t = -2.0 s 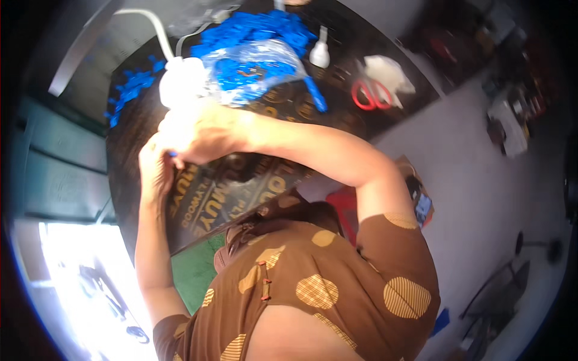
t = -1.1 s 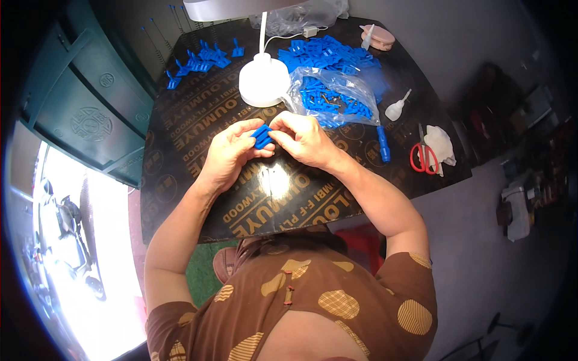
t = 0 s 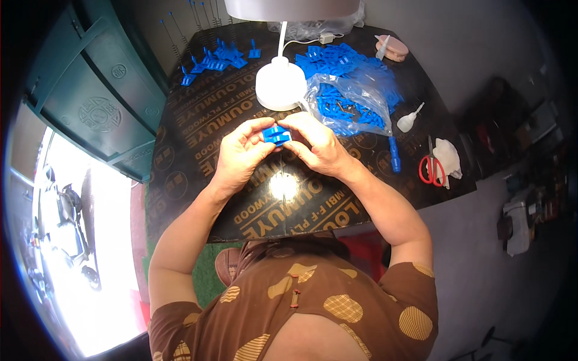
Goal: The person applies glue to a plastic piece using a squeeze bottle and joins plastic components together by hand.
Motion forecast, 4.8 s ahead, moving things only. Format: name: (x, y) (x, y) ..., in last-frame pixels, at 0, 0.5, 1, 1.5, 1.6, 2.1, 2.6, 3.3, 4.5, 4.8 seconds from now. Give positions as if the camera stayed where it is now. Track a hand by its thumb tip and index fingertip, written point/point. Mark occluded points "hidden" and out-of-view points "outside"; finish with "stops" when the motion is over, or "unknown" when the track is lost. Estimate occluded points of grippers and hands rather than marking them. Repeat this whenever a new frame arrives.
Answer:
blue ribbed plastic piece: (276, 135) (272, 142) (255, 138) (258, 137) (259, 137) (262, 137) (265, 138) stops
left hand: (273, 143)/(273, 123) (274, 147)/(271, 135) (256, 140)/(250, 132) (259, 142)/(252, 136) (259, 142)/(252, 136) (265, 143)/(255, 134) (269, 144)/(257, 134) stops
right hand: (285, 145)/(283, 125) (286, 149)/(281, 129) (289, 147)/(285, 134) (291, 142)/(288, 135) (292, 141)/(289, 135) (293, 141)/(293, 138) (299, 138)/(298, 137) (299, 141)/(299, 140) stops

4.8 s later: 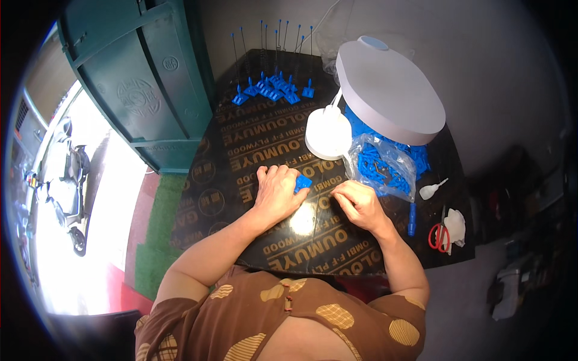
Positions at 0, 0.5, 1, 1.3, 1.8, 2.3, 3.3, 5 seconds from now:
blue ribbed plastic piece: (303, 182) (301, 182) (306, 181) (307, 179) (322, 182) (317, 179) hidden (308, 175)
left hand: (305, 189)/(296, 177) (301, 188)/(294, 176) (301, 171)/(298, 168) (309, 184)/(299, 177) (319, 188)/(316, 178) (316, 186)/(313, 176) unknown
right hand: (337, 195)/(337, 194) (337, 192)/(336, 191) (337, 188)/(337, 187) (336, 189)/(336, 188) (330, 196)/(333, 177) (336, 184)/(333, 172) (317, 305)/(238, 305) (289, 330)/(220, 332)

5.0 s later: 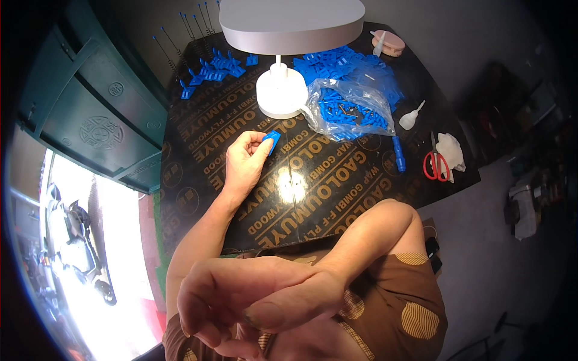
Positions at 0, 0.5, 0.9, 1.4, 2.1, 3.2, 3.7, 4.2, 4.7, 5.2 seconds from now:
blue ribbed plastic piece: (271, 141) (271, 142) (271, 137) (281, 143) (272, 150) (265, 152) stops
clear plastic bag of small blue parts: (350, 110) (350, 110) (350, 110) (350, 110) (350, 110) (350, 108) (349, 91) (347, 107) stops
left hand: (271, 141)/(269, 139) (270, 146)/(264, 140) (273, 148)/(267, 134) (285, 156)/(278, 131) (272, 156)/(267, 146) (316, 136)/(323, 124) (320, 103)/(322, 98) (313, 150)/(309, 141) (327, 142)/(329, 132) (321, 144)/(316, 140)
right hand: (242, 322)/(189, 332) (239, 285)/(193, 285) (285, 149)/(280, 146) (297, 145)/(294, 146) (300, 142)/(296, 137) (354, 84)/(364, 73) (374, 72)/(378, 67) (379, 95)/(387, 87) (359, 147)/(353, 142) (339, 125)/(332, 109)

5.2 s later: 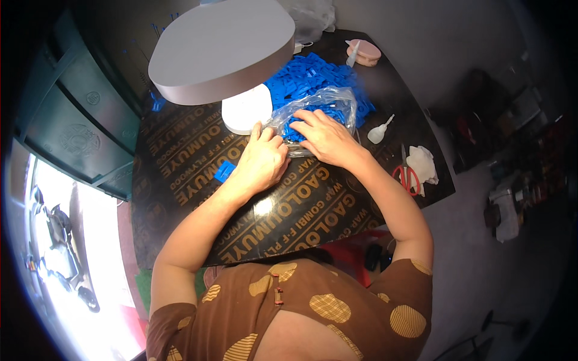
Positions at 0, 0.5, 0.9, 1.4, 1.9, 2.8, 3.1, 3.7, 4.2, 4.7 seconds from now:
left hand: (285, 159)/(280, 155) (284, 158)/(279, 155) (284, 160)/(282, 151) (285, 159)/(285, 146) (286, 157)/(286, 144) (282, 154)/(285, 138) (288, 155)/(283, 143) (293, 164)/(295, 147) (295, 164)/(290, 153) (295, 163)/(292, 151)
right hand: (304, 139)/(296, 123) (318, 120)/(316, 118) (312, 125)/(312, 124) (308, 134)/(300, 121) (316, 135)/(314, 126) (310, 127)/(312, 124) (329, 126)/(334, 123) (320, 138)/(320, 131) (320, 127)/(314, 122) (315, 132)/(303, 126)

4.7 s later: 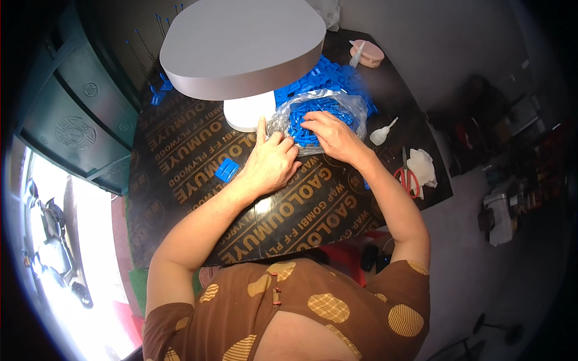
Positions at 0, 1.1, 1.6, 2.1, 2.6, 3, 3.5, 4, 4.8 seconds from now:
left hand: (297, 163)/(294, 150) (299, 165)/(297, 139) (297, 161)/(296, 137) (292, 151)/(288, 123) (296, 161)/(291, 145) (290, 157)/(287, 144) (274, 186)/(274, 173) (272, 186)/(270, 177) (276, 190)/(273, 181)
right hand: (317, 131)/(306, 125) (328, 135)/(322, 129) (336, 138)/(329, 131) (329, 111)/(325, 98) (321, 119)/(323, 103) (310, 140)/(309, 127) (325, 132)/(315, 127) (339, 112)/(326, 106) (331, 116)/(318, 106)

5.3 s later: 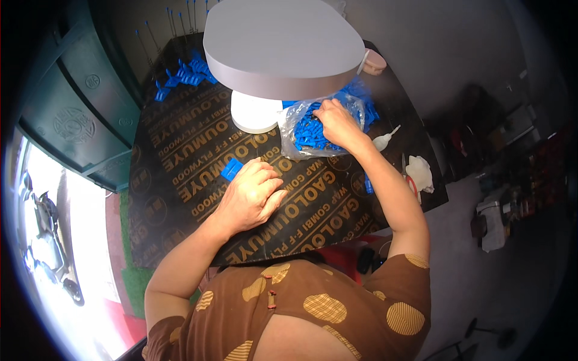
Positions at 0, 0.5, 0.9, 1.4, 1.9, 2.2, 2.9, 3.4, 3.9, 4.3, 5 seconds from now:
blue plastic piece with a round hole: hidden hidden hidden hidden hidden hidden hidden hidden (282, 182) (270, 176) (271, 174)
left hand: (282, 193)/(280, 183) (281, 195)/(279, 187) (280, 196)/(279, 188) (276, 193)/(279, 188) (281, 201)/(282, 193) (283, 204)/(284, 195) (289, 214)/(291, 203) (287, 211)/(290, 203) (239, 167)/(226, 158) (230, 163)/(221, 156) (232, 147)/(228, 147)
right hand: (326, 120)/(318, 118) (304, 112)/(314, 87) (276, 130)/(285, 103) (383, 82)/(383, 80) (400, 102)/(398, 104) (381, 89)/(381, 89) (360, 109)/(362, 97) (354, 94)/(364, 86) (276, 191)/(289, 175) (269, 186)/(280, 162) (270, 184)/(279, 165)

